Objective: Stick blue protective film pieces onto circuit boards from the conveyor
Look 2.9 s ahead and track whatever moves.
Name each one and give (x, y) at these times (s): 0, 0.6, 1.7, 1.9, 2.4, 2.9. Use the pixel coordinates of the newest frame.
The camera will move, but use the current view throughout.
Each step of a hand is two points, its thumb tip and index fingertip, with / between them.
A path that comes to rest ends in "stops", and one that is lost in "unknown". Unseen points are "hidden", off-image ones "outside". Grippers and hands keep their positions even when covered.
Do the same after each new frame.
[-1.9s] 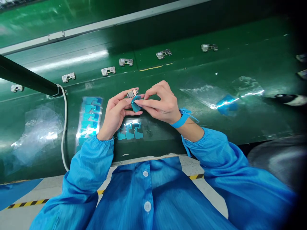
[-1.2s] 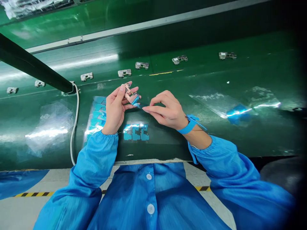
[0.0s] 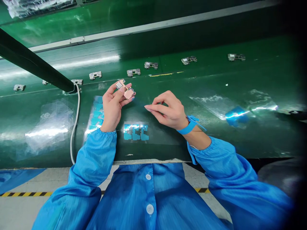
small circuit board with copper patch: (125, 89) (124, 88) (131, 94) (143, 58) (161, 46) (189, 41)
small silver circuit board: (133, 72) (133, 72) (133, 72) (133, 72) (143, 63) (154, 54)
translucent blue backing film: (140, 105) (140, 106) (145, 100) (161, 84) (213, 76) hidden
left hand: (126, 86)/(123, 82) (134, 92)/(123, 76) (135, 83)/(130, 85) (146, 43)/(140, 54) (172, 69)/(173, 60) (150, 67)/(157, 54)
right hand: (149, 107)/(145, 108) (149, 108)/(144, 109) (155, 101)/(151, 101) (170, 87)/(166, 87) (229, 75)/(223, 73) (201, 118)/(209, 106)

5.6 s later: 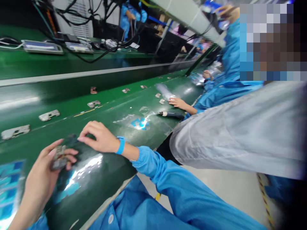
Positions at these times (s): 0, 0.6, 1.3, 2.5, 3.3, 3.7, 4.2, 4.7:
small silver circuit board: (59, 158) (68, 146) (68, 149) (67, 151) (71, 147) (75, 147) stops
small silver circuit board: (94, 103) (94, 103) hidden (94, 117) (99, 125) stops
blue protective film piece: (72, 139) (69, 143) (93, 99) (89, 112) (68, 149) stops
left hand: (55, 148)/(64, 141) (64, 145)/(64, 135) (67, 146)/(64, 139) (70, 146)/(66, 140) (55, 145)/(65, 138) (56, 146)/(68, 139) stops
right hand: (77, 139)/(81, 139) (69, 149)/(78, 147) (95, 101)/(99, 103) (94, 118)/(92, 110) (69, 154)/(77, 151) (69, 156)/(78, 153) stops

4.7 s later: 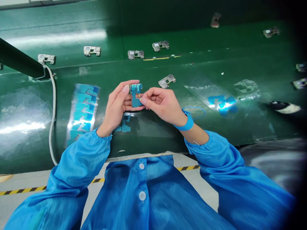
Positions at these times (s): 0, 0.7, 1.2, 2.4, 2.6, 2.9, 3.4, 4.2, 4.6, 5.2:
left hand: (130, 85)/(139, 82) (129, 84)/(139, 83) (128, 83)/(139, 83) (128, 83)/(139, 82) (129, 83)/(140, 82) (129, 83)/(139, 82) (129, 84)/(140, 83) (133, 89)/(139, 83) (133, 101)/(139, 83) (133, 102)/(138, 81)

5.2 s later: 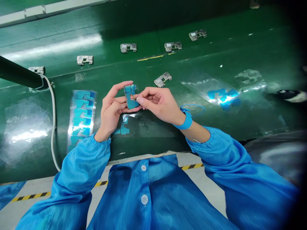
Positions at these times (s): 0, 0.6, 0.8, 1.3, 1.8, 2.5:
left hand: (128, 105)/(132, 83) (128, 106)/(132, 83) (128, 105)/(133, 84) (127, 103)/(132, 83) (129, 104)/(133, 83) (134, 103)/(133, 83)

